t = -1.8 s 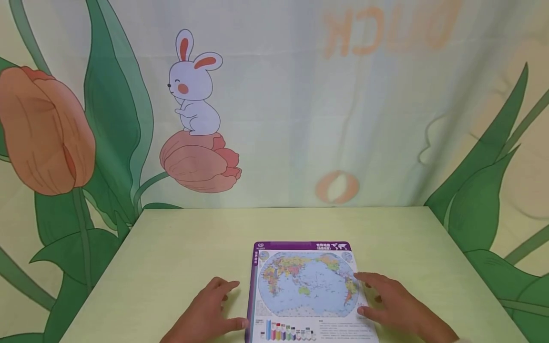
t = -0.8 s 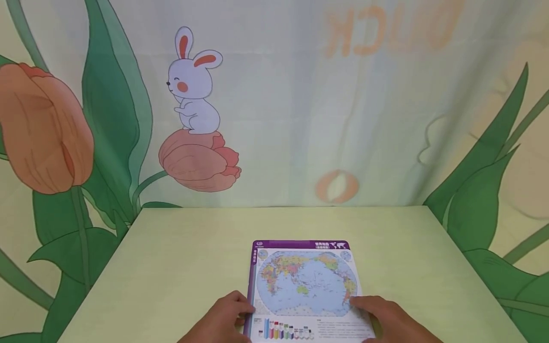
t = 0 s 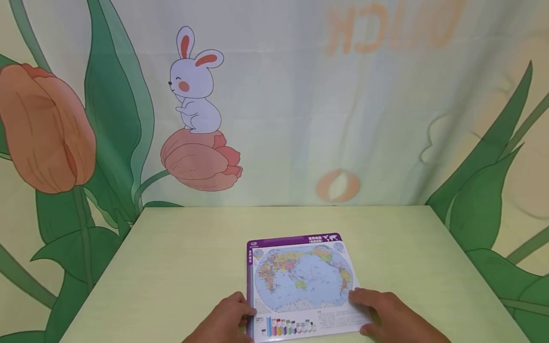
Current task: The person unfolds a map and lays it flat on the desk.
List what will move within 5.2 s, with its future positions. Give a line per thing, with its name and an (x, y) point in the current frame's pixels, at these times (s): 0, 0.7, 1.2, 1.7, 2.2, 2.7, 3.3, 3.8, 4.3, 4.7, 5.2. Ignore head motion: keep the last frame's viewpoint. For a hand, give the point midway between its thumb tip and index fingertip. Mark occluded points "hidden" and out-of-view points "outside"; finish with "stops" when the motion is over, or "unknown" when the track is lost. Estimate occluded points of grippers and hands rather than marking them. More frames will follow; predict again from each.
folded world map with purple border: (303, 284) (297, 277) (292, 276) (287, 275) (287, 274) (288, 274) (288, 273) (288, 274) (288, 271) (287, 270) (287, 265)
left hand: (258, 314) (264, 322) (271, 323) (276, 324) (256, 297) (234, 268) (234, 261) (235, 260) (235, 263) (235, 270) (237, 280)
right hand: (347, 304) (346, 279) (342, 266) (340, 260) (327, 276) (297, 315) (277, 339) (279, 339) (285, 335) (296, 328) (305, 317)

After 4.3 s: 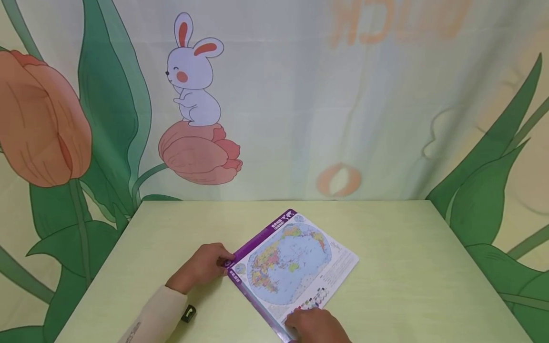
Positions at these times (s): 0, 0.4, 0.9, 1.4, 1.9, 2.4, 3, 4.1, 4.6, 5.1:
left hand: (236, 258) (235, 265) (237, 274) (241, 291) (244, 295) (246, 288) stops
right hand: (286, 329) (298, 322) (306, 311) (315, 295) (317, 287) (306, 291) (269, 291) (253, 290) (256, 288) (270, 287)

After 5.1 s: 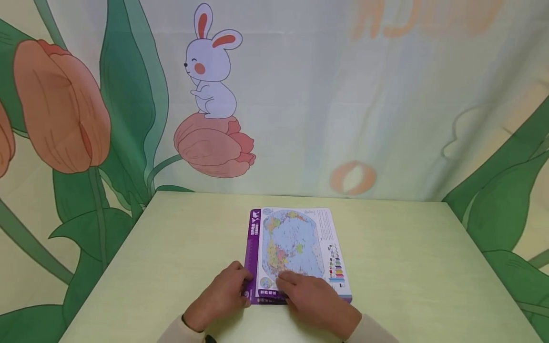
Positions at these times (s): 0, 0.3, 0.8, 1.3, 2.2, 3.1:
left hand: (254, 281) (254, 281) (256, 281) (252, 276) (234, 273) unknown
right hand: (281, 280) (297, 277) (316, 277) (323, 270) (365, 259) unknown

